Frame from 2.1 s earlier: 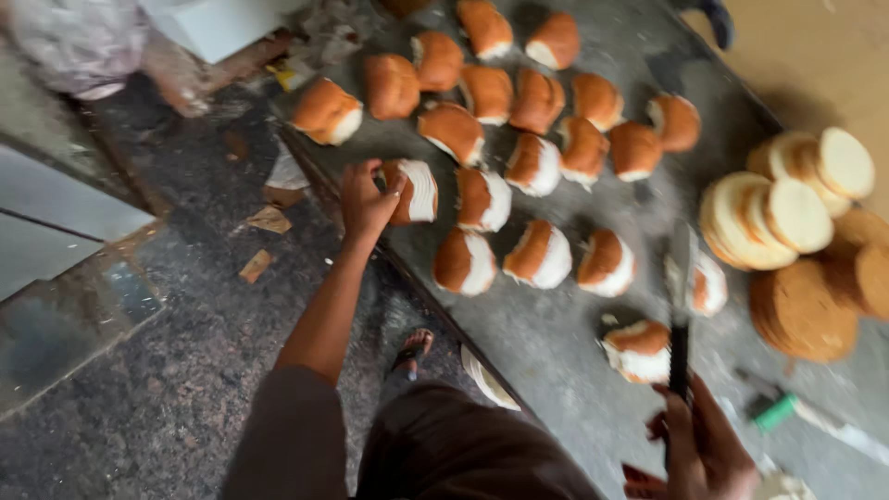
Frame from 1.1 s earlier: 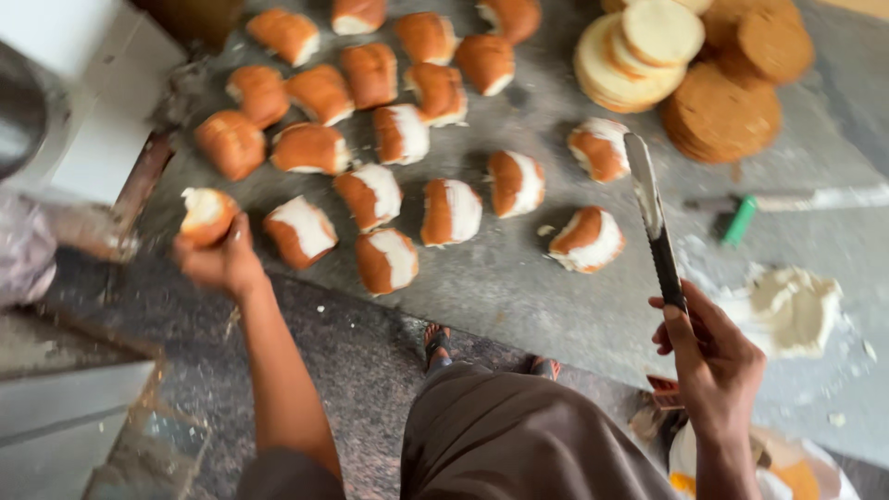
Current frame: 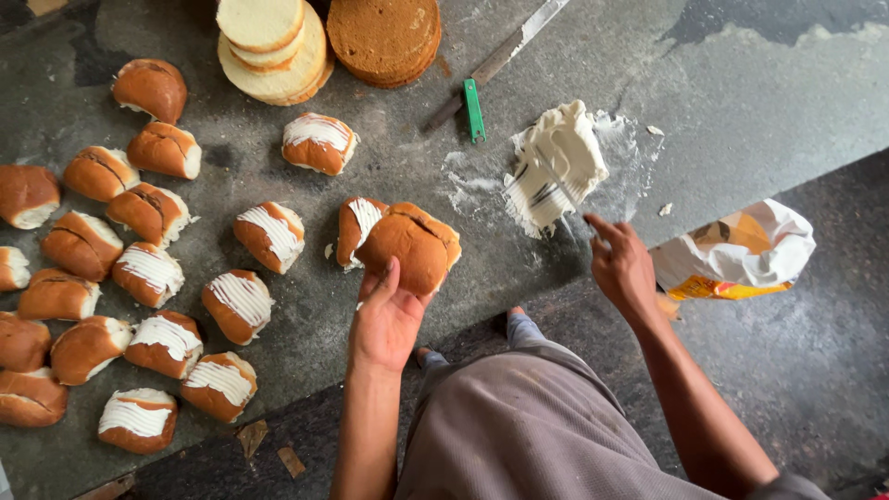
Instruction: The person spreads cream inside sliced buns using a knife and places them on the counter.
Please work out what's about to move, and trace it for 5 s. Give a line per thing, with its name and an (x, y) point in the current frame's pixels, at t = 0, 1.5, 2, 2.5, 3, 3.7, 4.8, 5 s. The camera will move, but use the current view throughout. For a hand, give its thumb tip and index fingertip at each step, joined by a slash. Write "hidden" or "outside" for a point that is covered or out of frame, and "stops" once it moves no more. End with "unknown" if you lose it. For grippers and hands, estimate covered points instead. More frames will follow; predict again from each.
sliced brown bun: (410, 249) (124, 413) (154, 405) (154, 401) (137, 411) (65, 458) (48, 485) (41, 487)
long serrated knife: (581, 219) (303, 305) (235, 317) (207, 369) (226, 343) (255, 335) (167, 391) (161, 416)
left hand: (393, 265)/(390, 235) (193, 395)/(143, 379) (225, 375)/(134, 401) (227, 377)/(131, 399) (203, 387)/(133, 392) (145, 438)/(87, 425) (140, 434)/(51, 455) (132, 441)/(54, 459)
right hand: (597, 240)/(589, 216) (351, 335)/(336, 298) (314, 349)/(293, 314) (298, 389)/(267, 376) (297, 364)/(264, 350) (306, 359)/(288, 323) (263, 410)/(232, 376) (253, 434)/(223, 405)

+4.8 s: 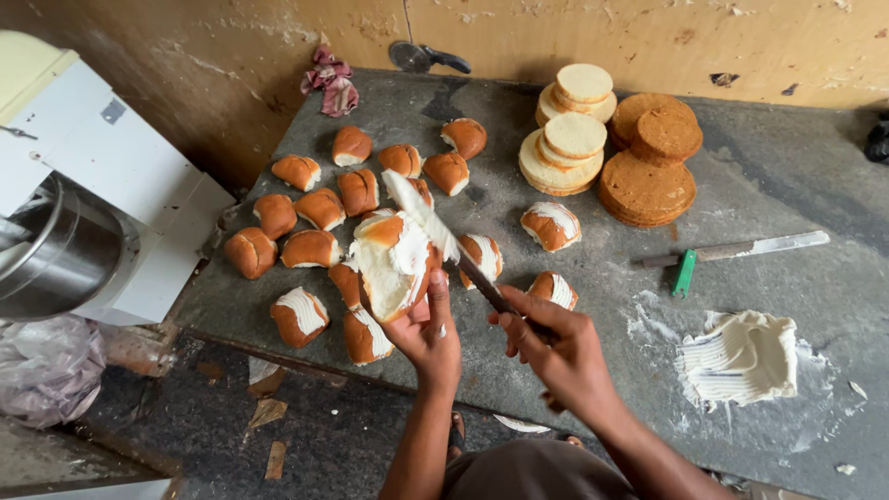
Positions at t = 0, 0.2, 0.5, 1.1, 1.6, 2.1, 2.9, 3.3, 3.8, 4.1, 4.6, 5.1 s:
sliced brown bun: (393, 262) (381, 263) (389, 268) (408, 268) (406, 260) (374, 263) (372, 266) (391, 273) (383, 279) (391, 290) (409, 283) (494, 273)
long serrated knife: (468, 267) (467, 274) (475, 278) (453, 290) (480, 307) (460, 270) (463, 302) (487, 287) (507, 321) (511, 307) (581, 257) (770, 369)
left hand: (437, 279)/(384, 256) (424, 282)/(374, 262) (433, 282)/(388, 258) (444, 287)/(380, 268) (428, 279)/(398, 260) (395, 286)/(356, 260) (391, 284)/(363, 263) (408, 294)/(374, 269) (399, 299)/(367, 276) (391, 298)/(366, 278) (373, 294)/(383, 272) (468, 270)/(476, 258)
right hand: (511, 322)/(501, 289) (506, 327)/(498, 297) (504, 319)/(494, 289) (499, 350)/(486, 312) (505, 347)/(495, 317) (491, 323)/(489, 294) (512, 349)/(502, 325) (531, 333)/(520, 306) (548, 364)/(532, 350) (545, 346)/(535, 322) (604, 321)/(599, 290) (783, 452)/(777, 399)

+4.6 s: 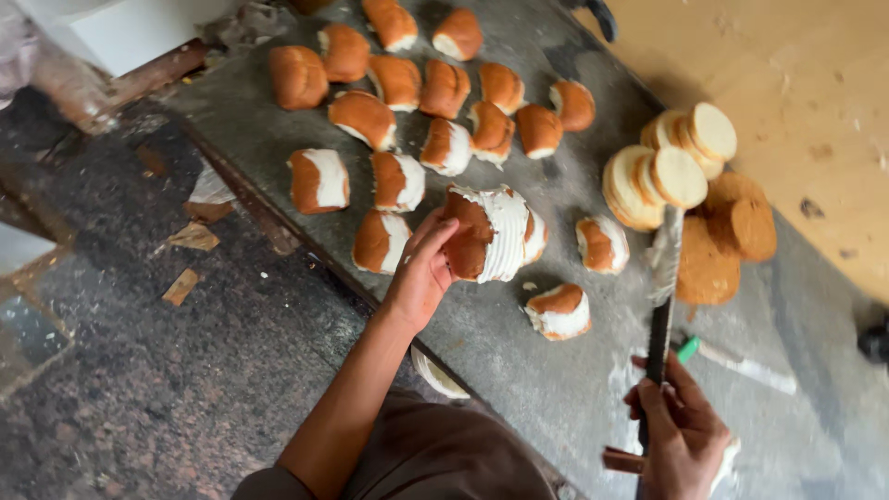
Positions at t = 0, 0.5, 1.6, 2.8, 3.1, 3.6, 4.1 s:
sliced brown bun: (486, 233) (565, 271) (594, 382) (563, 331) (545, 312) (473, 260) (268, 115)
long serrated knife: (661, 312) (719, 484) (674, 419) (604, 401) (589, 385) (634, 432) (572, 453)
left hand: (449, 223)/(462, 204) (542, 255)/(548, 244) (597, 377)/(596, 361) (541, 318)/(548, 311) (516, 296)/(527, 300) (445, 244)/(457, 244) (268, 112)/(239, 100)
right hand: (646, 382)/(656, 351) outside (696, 468)/(708, 423) (622, 436)/(627, 404) (602, 437)/(612, 404) (622, 484)/(645, 451) (535, 485)/(558, 465)

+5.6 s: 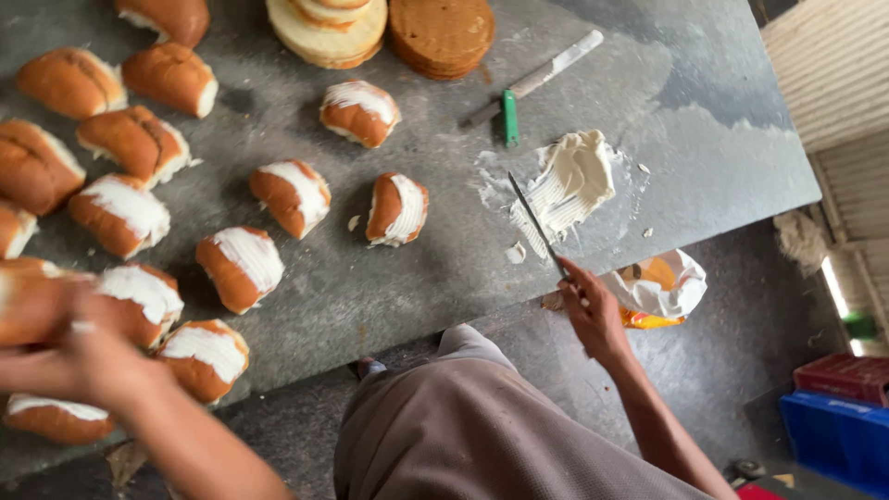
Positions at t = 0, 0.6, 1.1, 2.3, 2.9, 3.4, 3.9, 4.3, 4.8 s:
sliced brown bun: (39, 301) (398, 183) (443, 174) (430, 174) (385, 184) (406, 179) (466, 201) (509, 272) (436, 216)
long serrated knife: (543, 239) (611, 225) (563, 176) (536, 163) (501, 215) (641, 184) (580, 212) (569, 223) (514, 258)
left hand: (74, 281)/(18, 292) (394, 179)/(389, 166) (429, 168)/(436, 145) (518, 200)/(420, 195) (469, 210)/(380, 205) (446, 220)/(379, 166) (449, 221)/(449, 173) (508, 292)/(512, 226) (409, 244)/(417, 222)
right hand: (565, 287)/(564, 258) (629, 259)/(626, 236) (590, 224)/(569, 198) (559, 234)/(551, 169) (579, 277)/(569, 233) (651, 248)/(655, 212) (604, 276)/(601, 245) (641, 251)/(620, 229) (573, 284)/(552, 271)

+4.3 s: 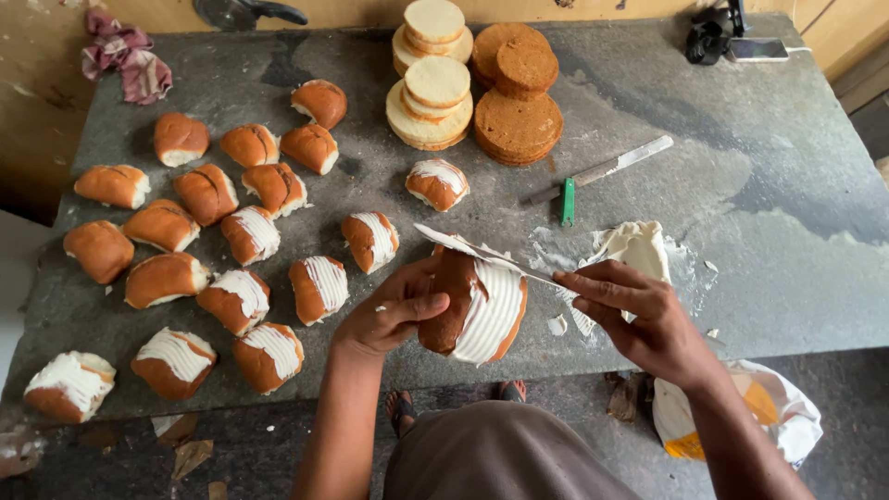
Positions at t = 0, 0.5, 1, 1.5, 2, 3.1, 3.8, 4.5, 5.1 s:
sliced brown bun: (474, 306) (438, 258) (417, 246) (420, 241) (392, 208) (417, 239) (199, 332) (19, 301) (29, 323)
long serrated knife: (521, 269) (479, 294) (481, 281) (476, 276) (523, 250) (445, 267) (416, 268) (327, 288) (324, 283)
left hand: (443, 304)/(474, 264) (402, 267)/(418, 256) (384, 257)/(412, 238) (388, 250)/(409, 230) (405, 232)/(394, 205) (439, 266)/(393, 241) (197, 339)/(173, 333) outside (151, 259)/(89, 278)
right hand: (584, 306)/(561, 280) (530, 329)/(506, 309) (522, 338)/(512, 301) (513, 328)/(503, 299) (550, 303)/(548, 276) (493, 324)/(476, 294) (449, 318)/(444, 290) (350, 335)/(354, 308) (348, 327)/(349, 301)

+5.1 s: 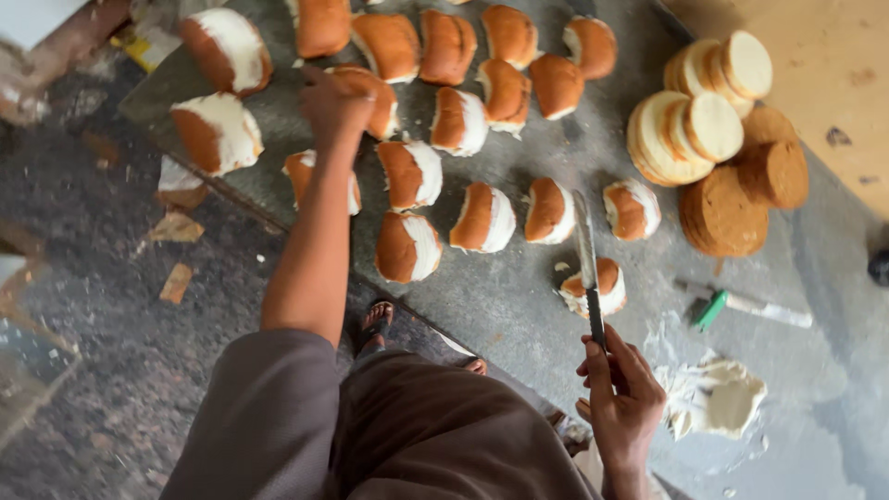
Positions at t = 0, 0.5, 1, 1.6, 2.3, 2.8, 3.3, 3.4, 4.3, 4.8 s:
sliced brown bun: (364, 100) (336, 99) (456, 130) (697, 406) (692, 348) (726, 295) (768, 344) (757, 341) (711, 348) (701, 335)
long serrated knife: (592, 289) (669, 353) outside outside (805, 460) (832, 456) (868, 430) (878, 416) (826, 450) (809, 449)
left hand: (373, 95)/(306, 67) (362, 88)/(336, 74) (497, 143)/(491, 128) (769, 439)/(763, 403) (769, 377)/(773, 365) (808, 367)/(795, 327) outside/(879, 377) (879, 445)/(867, 377) (809, 437)/(794, 367) (798, 419)/(786, 356)
right hand: (595, 351)/(606, 325) (676, 413)/(688, 388) outside outside outside/(821, 490) outside/(818, 482) (846, 497)/(858, 452) outside/(862, 460) outside/(822, 476) outside/(815, 489)

